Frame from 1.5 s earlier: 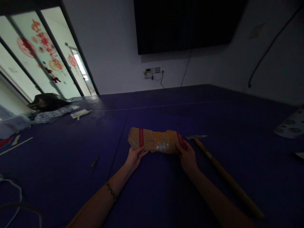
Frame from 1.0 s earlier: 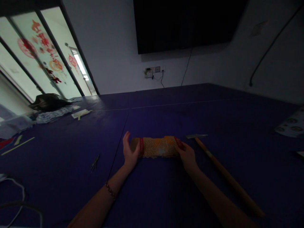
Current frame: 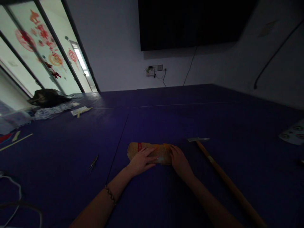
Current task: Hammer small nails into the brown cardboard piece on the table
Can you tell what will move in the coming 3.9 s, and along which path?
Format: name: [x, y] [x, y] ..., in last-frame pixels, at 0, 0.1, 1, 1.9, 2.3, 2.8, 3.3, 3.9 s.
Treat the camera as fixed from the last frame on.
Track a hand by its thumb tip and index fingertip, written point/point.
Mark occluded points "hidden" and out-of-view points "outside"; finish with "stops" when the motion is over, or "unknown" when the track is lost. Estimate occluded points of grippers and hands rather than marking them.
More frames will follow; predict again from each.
brown cardboard piece: [153, 151] [154, 152] [158, 155] [155, 156] stops
small metal nail: hidden hidden hidden hidden [92, 159] [145, 149] [171, 145] [172, 148]
left hand: [155, 166]/[159, 158] [155, 165]/[158, 158] [158, 160]/[159, 154] [95, 162]/[95, 165] [94, 158]/[95, 163] [145, 147]/[144, 147] [171, 146]/[172, 148] [173, 151]/[172, 151]
right hand: [171, 154]/[168, 148] [171, 154]/[168, 148] [185, 143]/[180, 145] [182, 143]/[177, 146] [181, 143]/[176, 144] [178, 146]/[174, 143] [175, 149]/[172, 145] [173, 148]/[172, 147]

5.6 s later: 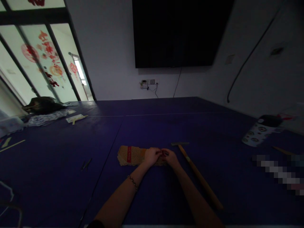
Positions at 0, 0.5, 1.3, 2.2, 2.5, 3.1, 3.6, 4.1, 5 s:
wooden-handled hammer: [194, 168] [194, 168] [194, 168] [171, 166] [173, 166] [172, 169] [173, 166] [181, 148] [183, 149]
left hand: [161, 154]/[163, 155] [162, 155]/[163, 156] [164, 155]/[164, 155] [165, 155]/[165, 155] [165, 156]/[165, 155] [165, 156]/[165, 155] [166, 156]/[165, 155] [166, 157]/[166, 155] [107, 155]/[106, 154]
right hand: [163, 158]/[160, 151] [170, 154]/[169, 148] [190, 163]/[187, 162] [169, 185]/[171, 188] [170, 186]/[171, 188] [169, 184]/[172, 189] [171, 185]/[174, 188] [181, 151]/[180, 151] [180, 154]/[185, 155]

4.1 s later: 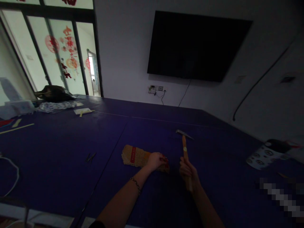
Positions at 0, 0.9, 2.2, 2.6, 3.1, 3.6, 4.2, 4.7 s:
wooden-handled hammer: [186, 157] [187, 158] [184, 162] stops
small metal nail: hidden hidden [113, 146] [155, 149] [157, 159] [158, 159] [163, 160] [162, 160]
left hand: [167, 164]/[167, 162] [111, 152]/[110, 151] [114, 146]/[114, 148] [155, 150]/[155, 151] [158, 160]/[157, 161] [159, 160]/[158, 162] [163, 161]/[163, 162] [162, 160]/[161, 161]
right hand: [184, 160]/[183, 161] [182, 164]/[187, 166] [178, 164]/[183, 170] stops

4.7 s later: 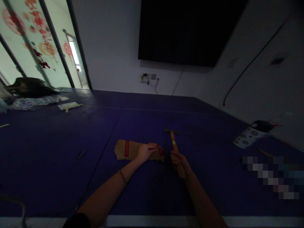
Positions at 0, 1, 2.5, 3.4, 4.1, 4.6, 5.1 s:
wooden-handled hammer: [176, 151] [177, 150] [172, 162] [170, 167] [173, 164] [180, 141] [181, 144]
right hand: [172, 153]/[177, 157] [172, 154]/[176, 159] [169, 179]/[174, 188] [168, 183]/[173, 192] [170, 183]/[174, 191] [177, 143]/[177, 150] [178, 143]/[180, 152]

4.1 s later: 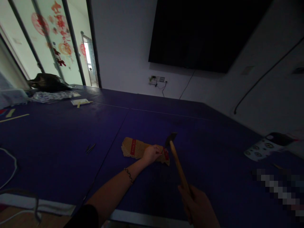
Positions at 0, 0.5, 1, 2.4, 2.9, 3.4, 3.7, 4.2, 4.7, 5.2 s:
wooden-handled hammer: [180, 168] [188, 146] [188, 149] [185, 149] [182, 149] [182, 149] [181, 150] [179, 151] stops
small metal nail: hidden hidden hidden hidden hidden [89, 143] [136, 140] [155, 152] stops
left hand: [161, 155]/[162, 156] [161, 156]/[160, 154] [160, 157]/[158, 151] [88, 151]/[85, 153] [86, 152]/[83, 155] [92, 141]/[91, 142] [136, 140]/[135, 137] [155, 152]/[154, 153] stops
right hand: [176, 186]/[178, 195] [184, 148]/[183, 155] [185, 148]/[186, 157] [180, 151]/[183, 157] [177, 151]/[180, 157] [177, 151]/[179, 158] [177, 151]/[179, 158] [176, 151]/[177, 158] stops

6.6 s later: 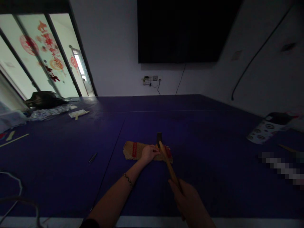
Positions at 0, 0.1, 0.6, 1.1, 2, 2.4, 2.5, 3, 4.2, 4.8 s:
wooden-handled hammer: [171, 168] [171, 165] [171, 165] [184, 144] [184, 140] [189, 140] [189, 140] [190, 142] [185, 142] [182, 144]
small metal nail: hidden hidden hidden hidden hidden hidden hidden [90, 158] [154, 145] [157, 150]
left hand: [160, 153]/[159, 153] [160, 153]/[159, 153] [160, 153]/[160, 154] [160, 153]/[159, 153] [160, 155]/[157, 142] [114, 145]/[115, 145] [98, 149]/[98, 149] [92, 157]/[90, 159] [153, 145]/[154, 146] [156, 150]/[156, 152]
right hand: [169, 180]/[172, 192] [169, 180]/[171, 192] [169, 181]/[171, 193] [179, 154]/[180, 159] [179, 140]/[182, 148] [183, 142]/[188, 149] [184, 142]/[188, 149] [184, 144]/[191, 150] [178, 144]/[185, 150] [176, 145]/[183, 151]

